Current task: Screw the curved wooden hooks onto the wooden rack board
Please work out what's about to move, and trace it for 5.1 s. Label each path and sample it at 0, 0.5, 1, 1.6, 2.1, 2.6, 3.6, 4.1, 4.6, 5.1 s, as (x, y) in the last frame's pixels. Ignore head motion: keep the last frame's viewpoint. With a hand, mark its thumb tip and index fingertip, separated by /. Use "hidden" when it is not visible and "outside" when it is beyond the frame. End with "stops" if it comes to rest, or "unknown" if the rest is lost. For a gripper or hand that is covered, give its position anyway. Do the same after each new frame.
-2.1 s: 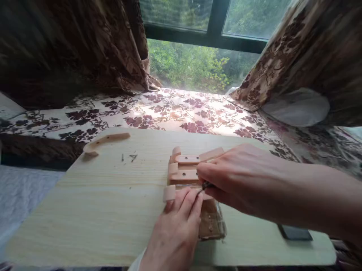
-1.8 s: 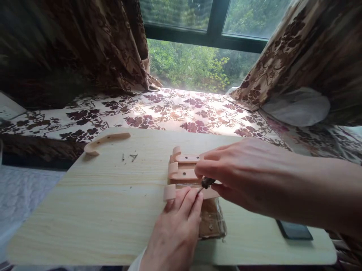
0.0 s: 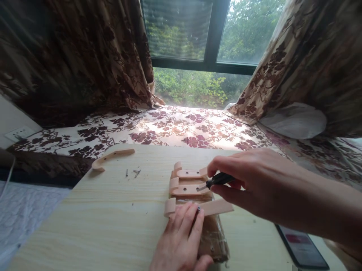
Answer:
red and black screwdriver: (219, 179) (212, 151) (198, 154) (198, 155) (192, 155) (194, 153) (195, 151) (195, 153) stops
small metal screw: (199, 209) (188, 175) (189, 175) (190, 175) (189, 176) hidden hidden hidden hidden hidden
curved wooden hook: (193, 209) (185, 176) stops
left hand: (196, 245)/(203, 211) (189, 195)/(191, 177) (184, 194)/(190, 178) (189, 193)/(192, 177) (191, 193)/(191, 177) (195, 195)/(190, 179) (190, 192)/(192, 178) stops
right hand: (216, 188)/(222, 186) (207, 159)/(207, 160) (193, 159)/(200, 163) (193, 160)/(201, 163) (188, 160)/(196, 162) (190, 159)/(197, 161) (189, 156)/(197, 159) (190, 159)/(198, 161) (188, 159)/(198, 163) (188, 159)/(199, 165)

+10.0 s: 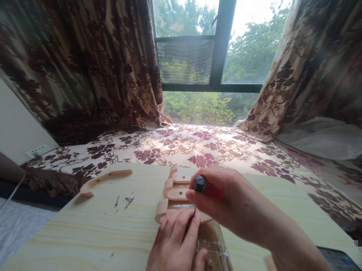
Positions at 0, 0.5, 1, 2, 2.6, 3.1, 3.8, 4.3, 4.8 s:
right hand: (193, 194)/(209, 202) (186, 189)/(204, 198) (193, 194)/(204, 200) (192, 192)/(202, 199) (192, 190)/(201, 194) (193, 190)/(198, 193) (195, 190)/(201, 195) (193, 189)/(200, 196) (189, 190)/(203, 198)

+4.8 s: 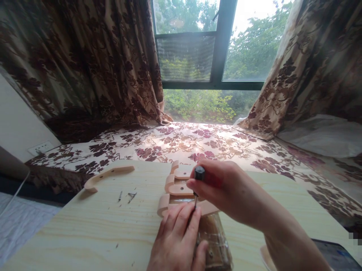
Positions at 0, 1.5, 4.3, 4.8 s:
red and black screwdriver: (199, 176) (201, 185) (201, 182) (200, 180)
curved wooden hook: (189, 209) (187, 224) hidden hidden
left hand: (198, 236)/(199, 210) (145, 122)/(143, 121) unknown

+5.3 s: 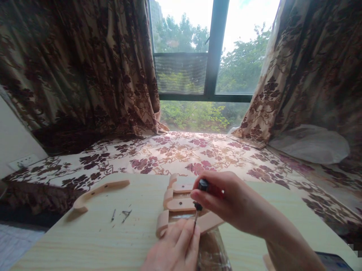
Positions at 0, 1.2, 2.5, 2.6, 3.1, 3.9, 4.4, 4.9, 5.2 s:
left hand: (189, 245)/(198, 228) (191, 240)/(197, 227) (191, 245)/(199, 225) (191, 244)/(199, 225) (189, 244)/(199, 225) (189, 247)/(199, 229) outside/(200, 229) outside/(200, 226) outside/(200, 226)
right hand: (195, 194)/(201, 203) (193, 199)/(202, 206) (193, 198)/(198, 201) (193, 200)/(193, 200) (192, 197)/(202, 203) (194, 201)/(200, 206) (194, 200)/(201, 207) (194, 194)/(199, 201) (195, 197)/(195, 201)

